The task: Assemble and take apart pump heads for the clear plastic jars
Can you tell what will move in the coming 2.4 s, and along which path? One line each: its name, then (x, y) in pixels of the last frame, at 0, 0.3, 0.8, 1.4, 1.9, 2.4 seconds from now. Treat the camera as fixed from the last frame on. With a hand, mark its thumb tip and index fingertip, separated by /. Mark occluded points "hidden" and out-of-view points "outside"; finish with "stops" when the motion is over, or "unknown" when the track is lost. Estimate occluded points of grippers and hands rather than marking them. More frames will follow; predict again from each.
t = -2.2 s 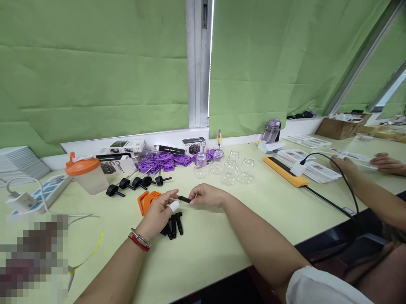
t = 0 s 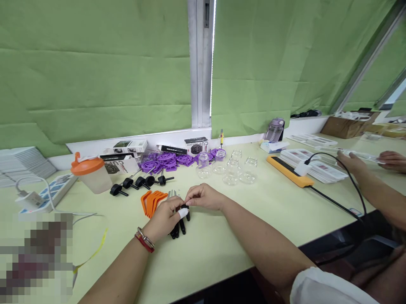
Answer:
small metal spring: hidden hidden hidden (202, 188) (193, 190) (187, 199)
right hand: (186, 205)/(185, 204) (187, 206)/(185, 204) (187, 206)/(184, 205) (200, 184)/(202, 180) (191, 188)/(187, 185) (185, 200)/(185, 193)

